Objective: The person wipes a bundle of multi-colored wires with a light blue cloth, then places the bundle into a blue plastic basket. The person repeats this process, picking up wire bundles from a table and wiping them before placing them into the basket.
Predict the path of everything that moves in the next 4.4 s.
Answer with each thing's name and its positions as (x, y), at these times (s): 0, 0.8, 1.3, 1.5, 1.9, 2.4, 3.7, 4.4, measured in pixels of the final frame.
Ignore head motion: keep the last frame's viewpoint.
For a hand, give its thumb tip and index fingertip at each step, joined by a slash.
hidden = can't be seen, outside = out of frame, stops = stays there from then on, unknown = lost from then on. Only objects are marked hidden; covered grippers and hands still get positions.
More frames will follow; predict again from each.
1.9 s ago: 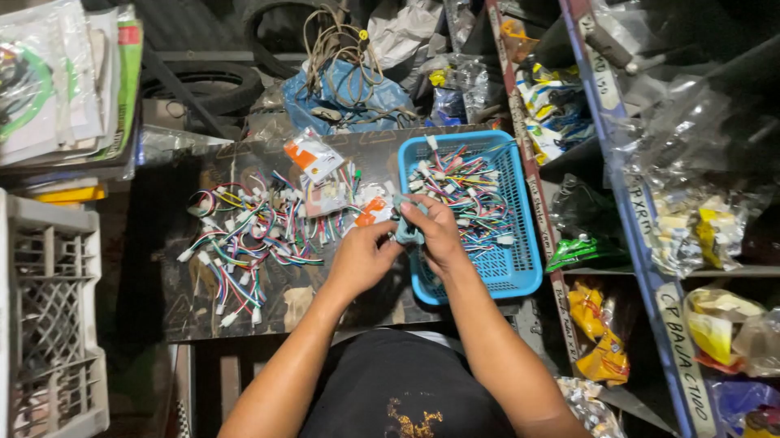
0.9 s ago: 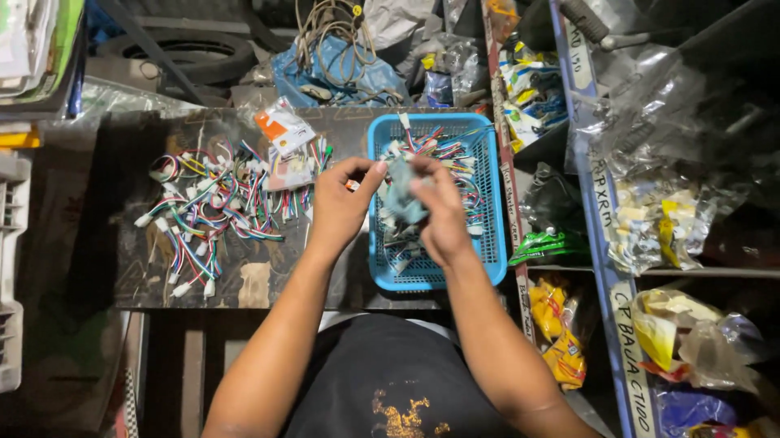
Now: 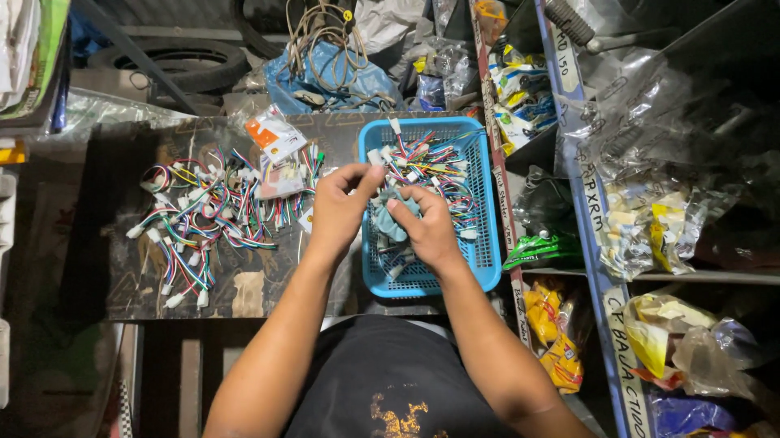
light blue cloth: (391, 215) (373, 218) (415, 189) (393, 186) (407, 213) (492, 201) (260, 256) (261, 236)
multi-colored wire bundle: (379, 170) (351, 177) (345, 188) (386, 213) (398, 220) (398, 206) hidden hidden
multi-colored wire bundle: hidden hidden hidden hidden hidden hidden (251, 241) (243, 221)
left hand: (379, 171)/(380, 174) (355, 177)/(356, 181) (347, 183)/(345, 182) (385, 213)/(387, 214) (394, 226)/(400, 227) (398, 196)/(405, 204) (246, 257)/(247, 249) (244, 224)/(250, 234)
right hand: (388, 204)/(393, 206) (365, 204)/(369, 213) (432, 173)/(413, 164) (394, 188)/(389, 169) (417, 188)/(406, 208) (510, 184)/(497, 191) (252, 245)/(254, 233) (255, 226)/(258, 222)

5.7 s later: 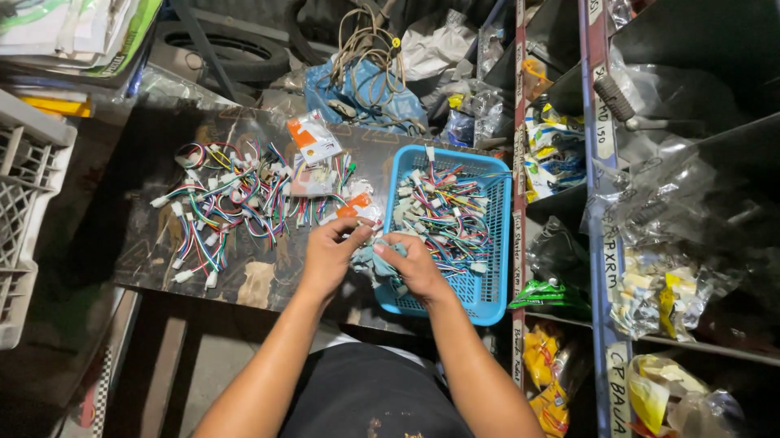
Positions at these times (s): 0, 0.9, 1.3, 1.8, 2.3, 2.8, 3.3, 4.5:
light blue cloth: (378, 260) (416, 257) (449, 224) (427, 254) (447, 241) (472, 232) (442, 229) (443, 228)
multi-colored wire bundle: (372, 231) (388, 217) (404, 213) (405, 226) (430, 266) (438, 249) (431, 255) (430, 251)
left hand: (371, 227)/(369, 222) (375, 200)/(382, 204) (399, 209)/(397, 209) (402, 219)/(399, 222) (434, 270)/(432, 268) (433, 249)/(431, 253) (438, 245)/(439, 250) (430, 241)/(433, 259)
right hand: (376, 247)/(376, 251) (408, 252)/(412, 257) (468, 228)/(464, 206) (421, 244)/(423, 254) (449, 244)/(441, 239) (501, 221)/(480, 216) (448, 231)/(443, 227) (447, 234)/(448, 233)

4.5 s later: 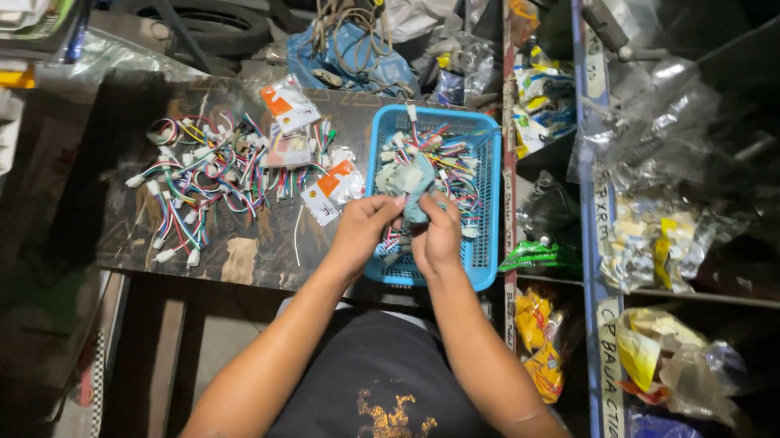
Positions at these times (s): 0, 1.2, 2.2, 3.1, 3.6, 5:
light blue cloth: (414, 186) (339, 201) (276, 216) (375, 178) (409, 176) (370, 115)
multi-colored wire bundle: hidden hidden (256, 194) (371, 179) (390, 172) (357, 147)
left hand: (400, 200)/(404, 220) (324, 209)/(333, 206) (260, 200)/(263, 200) (361, 196)/(370, 195) (389, 174)/(387, 181) (351, 142)/(370, 143)
right hand: (418, 192)/(419, 191) (345, 202)/(333, 179) (261, 200)/(265, 204) (380, 161)/(381, 148) (413, 153)/(418, 144) (382, 115)/(375, 109)

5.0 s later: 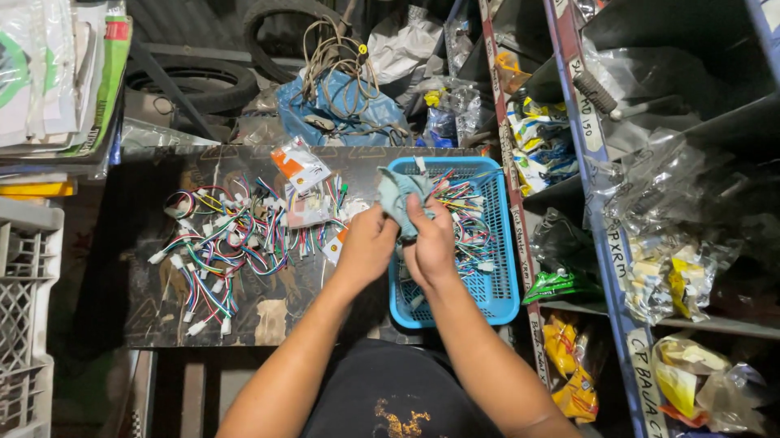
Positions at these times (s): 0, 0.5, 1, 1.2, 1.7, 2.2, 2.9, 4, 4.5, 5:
light blue cloth: (403, 197) (446, 200) (411, 195) (420, 198) (396, 193) (399, 221) (398, 224) (416, 208) (420, 243) (397, 232)
multi-colored wire bundle: (394, 225) (404, 217) (402, 215) (403, 214) (395, 228) (384, 219) (362, 210) (405, 237) (426, 245) (378, 227)
left hand: (388, 222)/(404, 219) (389, 210)/(408, 224) (399, 219)/(407, 223) (401, 219)/(403, 209) (379, 207)/(382, 200) (389, 217)/(380, 204) (339, 192)/(343, 190) (421, 227)/(410, 226) (419, 243)/(414, 241) (374, 213)/(365, 221)
right hand: (416, 197)/(407, 191) (480, 189)/(454, 188) (405, 203)/(406, 202) (402, 201)/(409, 195) (407, 200)/(400, 189) (391, 223)/(391, 226) (391, 228)/(399, 241) (415, 217)/(415, 224) (412, 253)/(427, 264) (393, 232)/(401, 235)

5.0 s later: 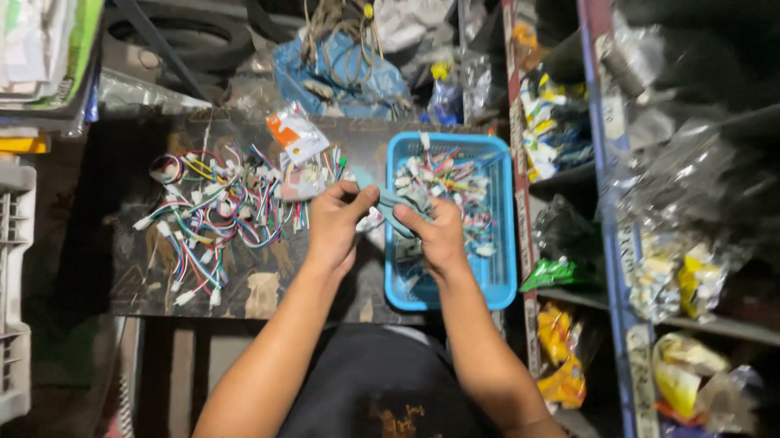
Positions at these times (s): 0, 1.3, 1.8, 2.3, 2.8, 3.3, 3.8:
light blue cloth: (400, 207) (517, 226) (549, 218) (342, 246) (249, 272) (272, 227) (339, 191)
multi-colored wire bundle: (380, 201) (472, 241) (461, 228) hidden hidden hidden hidden
multi-colored wire bundle: (216, 280) (216, 280) (216, 280) (216, 280) (216, 280) (238, 235) (355, 199)
left hand: (376, 185)/(367, 193) (489, 225)/(487, 224) (456, 228)/(459, 223) (338, 242)/(331, 227) (228, 295)/(194, 291) (242, 235)/(238, 233) (345, 223)/(339, 208)
right hand: (396, 207)/(404, 210) (544, 214)/(536, 220) (568, 216)/(570, 208) (350, 264)/(333, 230) (256, 272)/(245, 249) (281, 225)/(282, 207) (356, 205)/(353, 199)

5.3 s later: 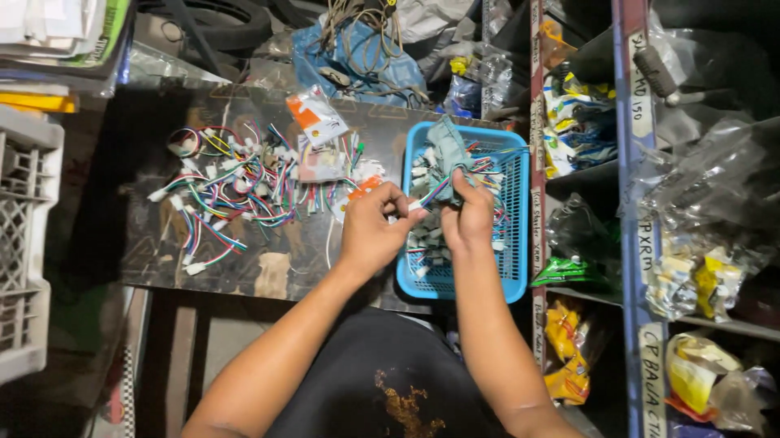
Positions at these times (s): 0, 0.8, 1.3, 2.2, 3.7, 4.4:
light blue cloth: (448, 156) (398, 168) (454, 203) (414, 197) (425, 180) (437, 170)
multi-colored wire bundle: (430, 196) (404, 215) (420, 178) (376, 200) (375, 173) (390, 169)
left hand: (422, 217)/(403, 217) (403, 220)/(402, 211) (446, 197)/(438, 197) (411, 198)/(401, 190) (408, 183)/(405, 173) (419, 182)/(412, 170)
right hand: (456, 165)/(458, 177) (406, 189)/(409, 186) (454, 213)/(449, 197) (421, 205)/(413, 201) (419, 192)/(424, 177) (429, 190)/(434, 184)

